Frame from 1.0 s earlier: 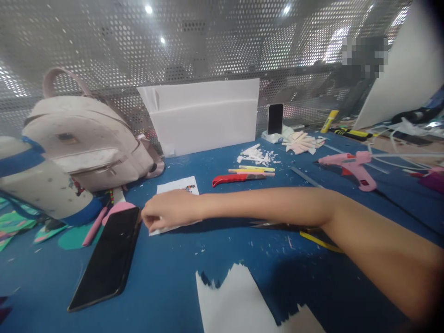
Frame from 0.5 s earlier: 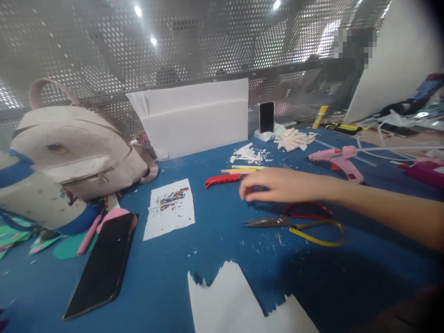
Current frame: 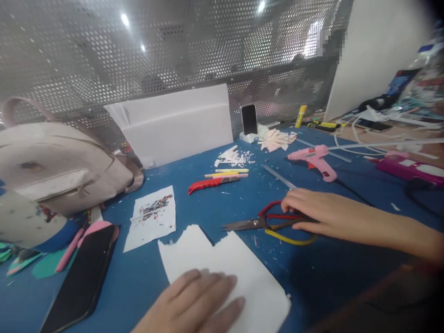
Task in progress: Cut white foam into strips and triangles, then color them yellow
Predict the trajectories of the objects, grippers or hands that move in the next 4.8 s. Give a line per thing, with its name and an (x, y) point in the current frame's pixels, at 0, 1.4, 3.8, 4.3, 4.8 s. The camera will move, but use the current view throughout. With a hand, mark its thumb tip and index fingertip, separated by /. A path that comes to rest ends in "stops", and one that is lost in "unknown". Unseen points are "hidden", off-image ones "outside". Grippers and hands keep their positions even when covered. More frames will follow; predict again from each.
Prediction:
white foam sheet: hidden (219, 283) hidden hidden (217, 295)
red utility knife: (209, 183) (217, 167) (257, 195) (266, 201) (270, 199)
right hand: (292, 224)/(290, 218) (225, 179)/(221, 168) (248, 213)/(241, 212) (249, 224)/(242, 228) (251, 209)/(246, 216)

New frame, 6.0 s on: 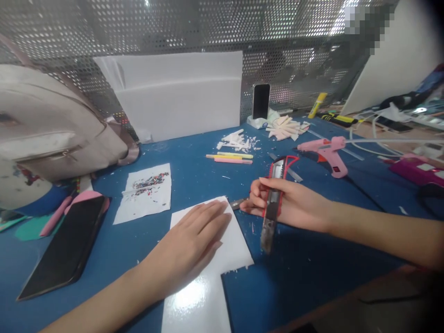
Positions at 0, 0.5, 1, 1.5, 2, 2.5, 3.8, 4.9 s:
white foam sheet: (205, 270) (205, 274) (201, 282) stops
red utility knife: (274, 194) (253, 172) (266, 216) (267, 221) (269, 225) (271, 227) (289, 223) (306, 216)
scissors with red and yellow handles: (251, 203) (255, 191) (255, 184) stops
left hand: (216, 240)/(232, 217) (211, 246)/(227, 223) (204, 237)/(226, 226) (205, 237)/(226, 226) (204, 237)/(226, 225) (209, 239)/(228, 226) stops
right hand: (259, 180)/(260, 194) (244, 159)/(243, 163) (244, 228)/(235, 241) (250, 247)/(235, 244) (259, 271)/(237, 253) (253, 267)/(238, 254) (279, 257)/(265, 241) (296, 248)/(281, 231)

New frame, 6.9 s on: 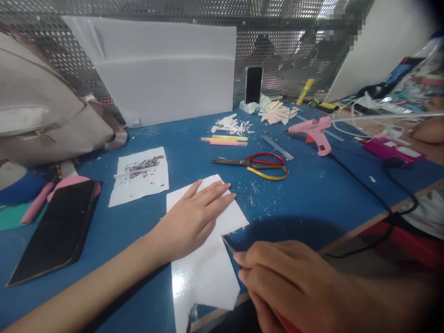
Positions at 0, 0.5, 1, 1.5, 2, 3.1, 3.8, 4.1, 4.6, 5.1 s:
red utility knife: (277, 313) (274, 309) (362, 218) (297, 208) (293, 238) (266, 178) (267, 183) (267, 186) (267, 186) (277, 182)
small white foam strip: (237, 229) (237, 229) (238, 230) (245, 251) (229, 124) hidden hidden hidden hidden hidden
left hand: (208, 213)/(235, 198) (208, 212)/(235, 198) (228, 225)/(237, 212) (242, 241)/(247, 248) (235, 126)/(231, 123) (210, 195)/(210, 200) (210, 196)/(210, 200) (211, 196)/(210, 199) (214, 197)/(211, 201) (215, 198)/(210, 202)
right hand: (258, 287)/(253, 300) (254, 280)/(258, 301) (321, 210)/(315, 215) (257, 201)/(254, 208) (263, 235)/(263, 226) (248, 203)/(243, 200) (254, 216)/(240, 204) (254, 215)/(243, 205) (260, 214)/(248, 204) (268, 208)/(257, 199)

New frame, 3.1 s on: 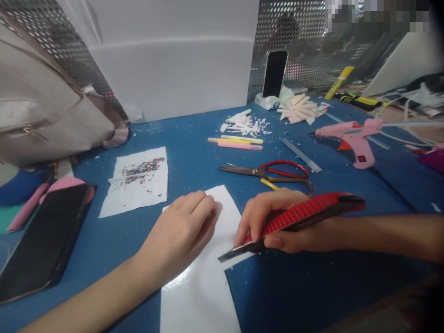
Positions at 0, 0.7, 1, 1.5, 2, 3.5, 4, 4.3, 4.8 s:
red utility knife: (295, 217) (294, 223) (292, 222) (291, 220) (306, 214) (402, 256) outside outside (235, 311)
right hand: (266, 254)/(257, 244) (272, 273)/(252, 250) (271, 264)/(256, 248) (279, 262)/(263, 245) (289, 249)/(275, 236) (328, 242)/(307, 248) outside outside outside

